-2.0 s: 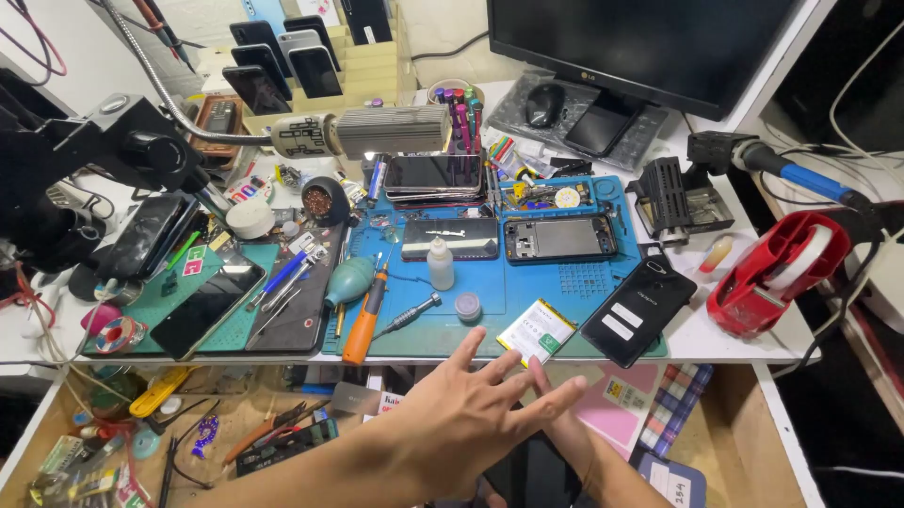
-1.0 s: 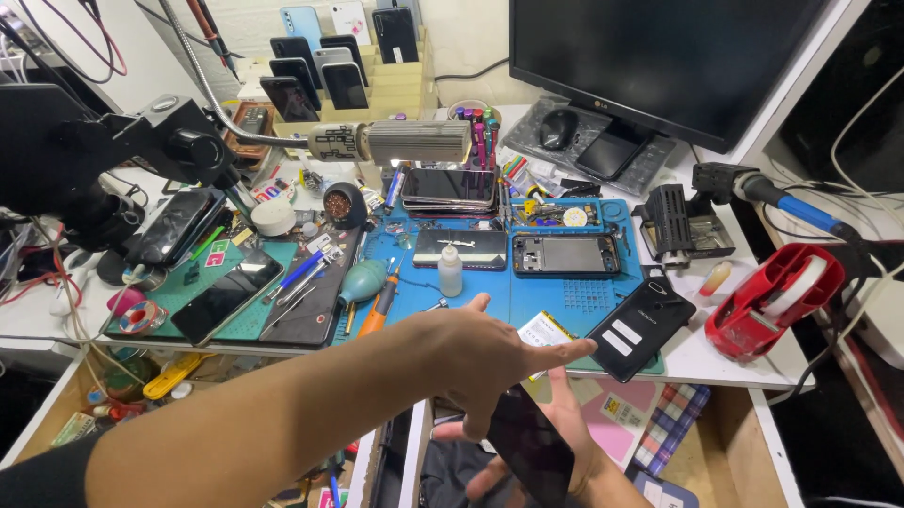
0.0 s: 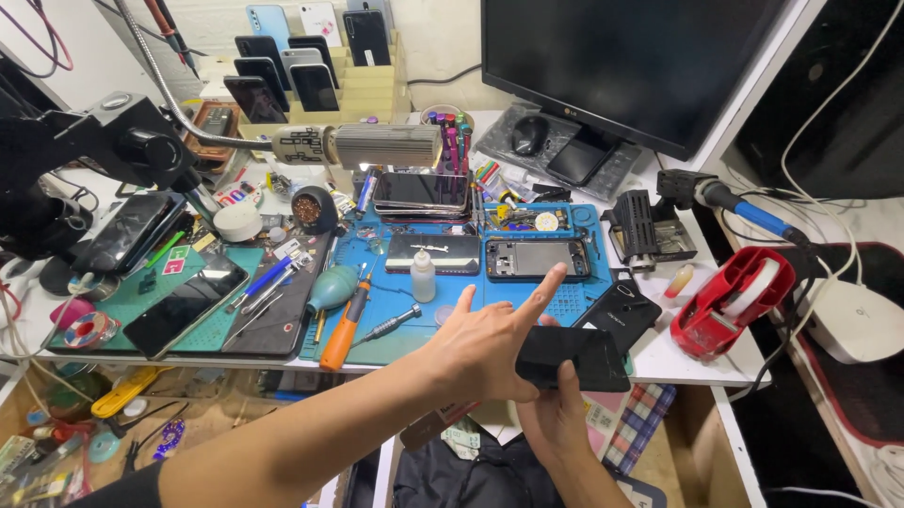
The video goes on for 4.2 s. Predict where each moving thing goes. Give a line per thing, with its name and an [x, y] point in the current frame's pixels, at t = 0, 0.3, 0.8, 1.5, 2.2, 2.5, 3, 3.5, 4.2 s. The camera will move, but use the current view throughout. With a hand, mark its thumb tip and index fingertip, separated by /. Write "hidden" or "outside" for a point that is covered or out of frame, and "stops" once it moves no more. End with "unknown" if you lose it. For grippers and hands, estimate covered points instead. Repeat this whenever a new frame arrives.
black smartphone with cracked screen: [568, 358] [577, 354] [586, 344] [575, 350] [567, 353] stops
flat metal pry tool with red and white label: [449, 415] [472, 401] [487, 391] [491, 422] [480, 430] [481, 428] [487, 429] [495, 433] [523, 430]
small translucent needle-tip bottle: [422, 278] [422, 278] [422, 278] [407, 355] [433, 400] [432, 399] [435, 397] [438, 396] [384, 309]
left hand: [530, 392]/[564, 268] [555, 388]/[556, 243] [425, 279]/[394, 234] [412, 371]/[419, 332] [420, 410]/[430, 388] [418, 407]/[425, 389] [427, 389]/[429, 387] [422, 401]/[432, 383] [404, 328]/[395, 301]
right hand: [569, 362]/[545, 322] [588, 350]/[559, 323] [603, 345]/[583, 313] [597, 345]/[560, 321] [584, 350]/[551, 325] [585, 349]/[551, 325] [593, 348]/[551, 324] [602, 346]/[549, 324] [617, 344]/[553, 321]

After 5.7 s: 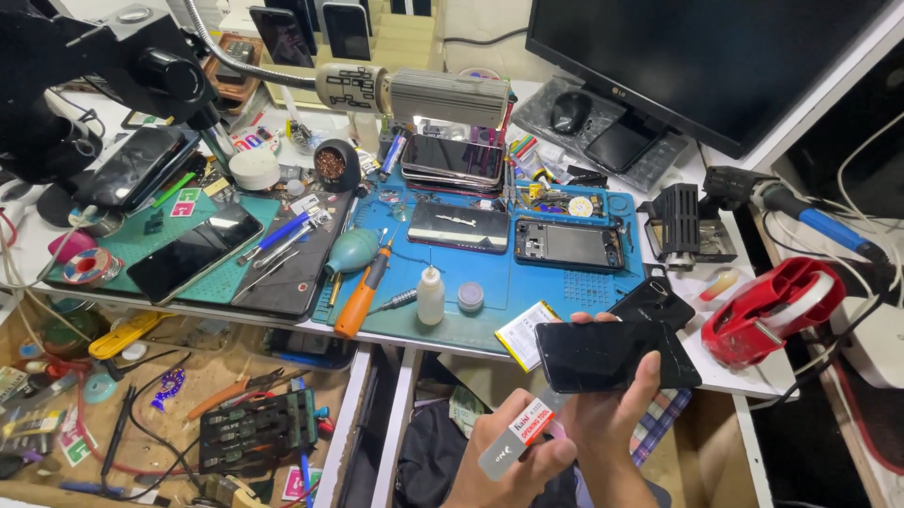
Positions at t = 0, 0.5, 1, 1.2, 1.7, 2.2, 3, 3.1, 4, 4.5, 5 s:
black smartphone with cracked screen: [614, 356] [627, 359] [638, 367] [637, 369] [628, 368] [624, 371] [621, 372] [621, 374] [614, 379] [594, 376] [586, 370]
flat metal pry tool with red and white label: [525, 425] [535, 427] [554, 430] [556, 429] [539, 425] [514, 398] [496, 403] [491, 406] [465, 435] [466, 431] [475, 423]
left hand: [573, 439]/[541, 440] [568, 448]/[560, 414] [576, 415]/[576, 450] [574, 417]/[574, 451] [567, 407]/[570, 444] [536, 381]/[527, 422] [520, 385]/[509, 424] [518, 387]/[507, 429] [500, 420]/[476, 452] [499, 414]/[478, 454] [508, 405]/[496, 443]
right hand: [656, 355]/[600, 323] [672, 355]/[616, 321] [679, 365]/[631, 323] [675, 364]/[630, 322] [670, 369]/[622, 331] [665, 371]/[619, 334] [673, 366]/[608, 323] [676, 367]/[609, 325] [678, 372]/[592, 333] [659, 354]/[570, 329] [638, 338]/[557, 334]

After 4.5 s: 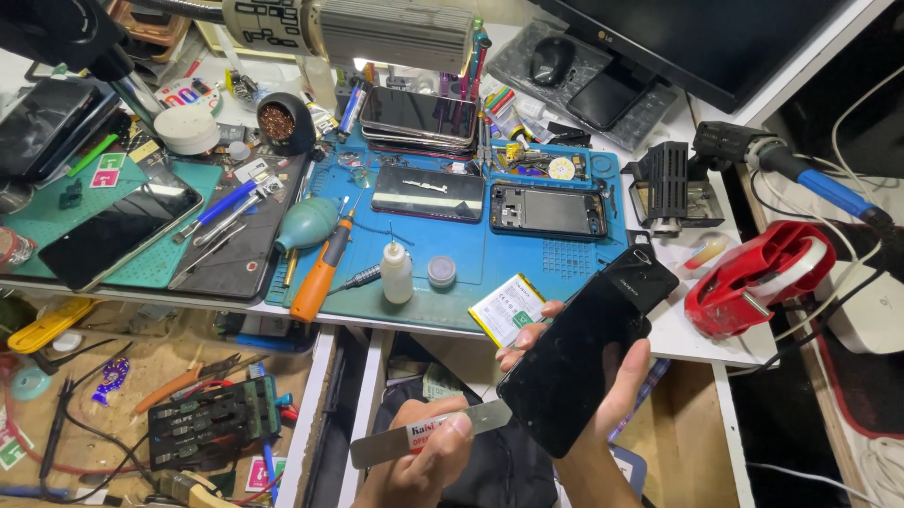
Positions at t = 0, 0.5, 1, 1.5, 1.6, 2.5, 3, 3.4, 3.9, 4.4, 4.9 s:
black smartphone with cracked screen: [573, 365] [564, 358] [563, 357] [567, 361] [568, 362] [566, 364] [566, 366] [566, 361] [557, 351] [552, 349] [566, 352]
flat metal pry tool with red and white label: [431, 433] [442, 424] [448, 421] [446, 426] [445, 430] [446, 429] [445, 430] [438, 433] [443, 423] [449, 414] [426, 428]
left hand: [467, 415]/[445, 456] [478, 403]/[466, 443] [484, 401]/[474, 442] [483, 403]/[469, 448] [486, 414]/[487, 425] [487, 408]/[492, 450] [485, 413]/[485, 443] [480, 399]/[470, 428] [477, 401]/[473, 441] [484, 392]/[480, 436] [462, 407]/[457, 447]
right hand: [645, 342]/[548, 313] [622, 322]/[533, 319] [615, 317]/[531, 316] [630, 326]/[538, 321] [631, 327]/[539, 322] [628, 332]/[539, 324] [636, 337]/[540, 323] [638, 337]/[552, 310] [624, 324]/[545, 300] [610, 317]/[546, 294] [632, 332]/[546, 306]

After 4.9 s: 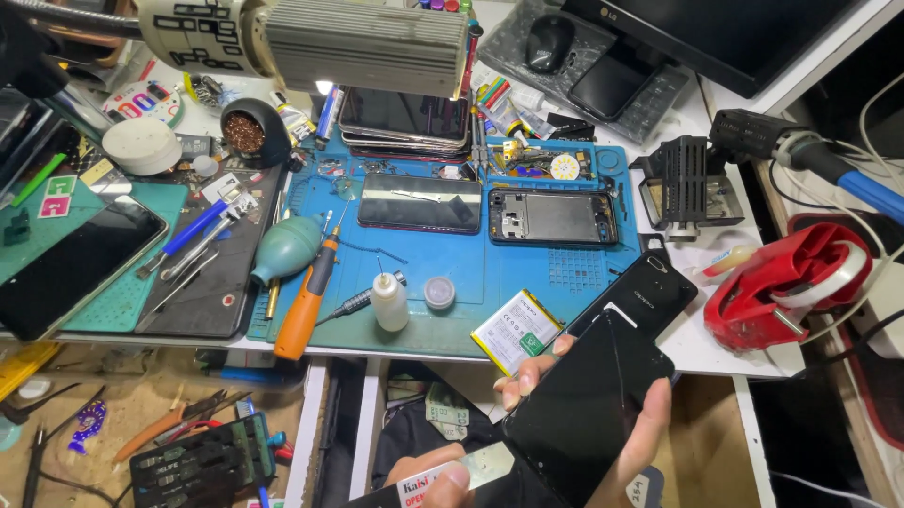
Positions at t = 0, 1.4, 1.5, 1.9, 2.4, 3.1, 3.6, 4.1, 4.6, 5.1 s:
black smartphone with cracked screen: [586, 406] [568, 415] [568, 414] [576, 415] [571, 416] [568, 417] [572, 419] [583, 430] [590, 444] [621, 440]
flat metal pry tool with red and white label: [431, 484] [451, 470] [459, 468] [465, 483] outside outside outside [435, 506] [441, 496] [472, 438]
left hand: [470, 458]/[466, 502] [485, 457]/[494, 428] [494, 455]/[505, 418] [505, 458]/[520, 449] [496, 492]/[498, 486] [489, 499]/outside [483, 505]/[481, 501] [480, 490]/[478, 507] [489, 482]/outside [505, 440]/[480, 460]
right hand: [662, 384]/[561, 352] [630, 365]/[530, 368] [628, 364]/[530, 366] [637, 365]/[539, 358] [644, 373]/[520, 377] [647, 375]/[519, 386] [653, 382]/[522, 389] [682, 428]/[533, 397] [683, 454]/[538, 402] [709, 469]/[587, 383]

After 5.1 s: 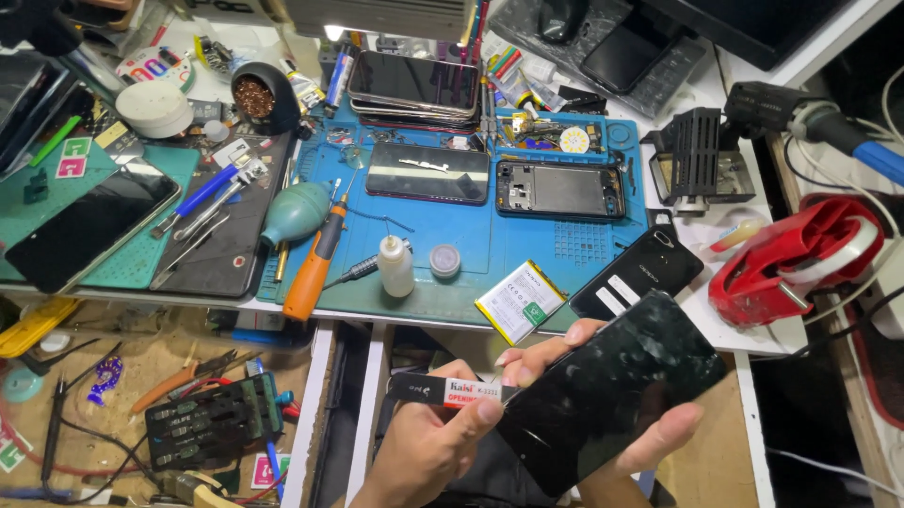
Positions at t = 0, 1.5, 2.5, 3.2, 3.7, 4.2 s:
black smartphone with cracked screen: [607, 392] [615, 392] [643, 398] [645, 403] stops
flat metal pry tool with red and white label: [465, 394] [463, 395] hidden hidden hidden [454, 437]
left hand: [496, 396]/[471, 415] [506, 396]/[493, 389] unknown
right hand: [692, 420]/[577, 338] [687, 407]/[596, 338] [715, 429]/[630, 339] [711, 429]/[629, 345] [712, 431]/[625, 350] [711, 430]/[623, 350]

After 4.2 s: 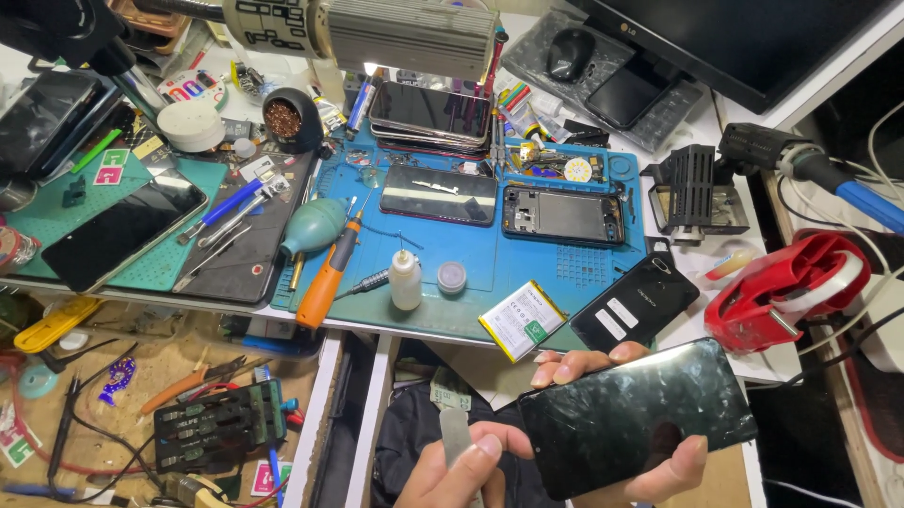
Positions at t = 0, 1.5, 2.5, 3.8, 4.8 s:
black smartphone with cracked screen: [636, 418] [641, 411] [650, 408] [593, 381] [562, 356]
flat metal pry tool with red and white label: [456, 444] [432, 438] [493, 314] [511, 342] [529, 329]
left hand: [497, 428]/[532, 449] [473, 434]/[466, 456] [514, 326]/[478, 310] [560, 463]/[571, 328] [524, 443]/[577, 344]
right hand: [699, 439]/[619, 363] [710, 425]/[625, 354] [723, 413]/[629, 351] [649, 384]/[563, 318] [554, 391]/[521, 322]

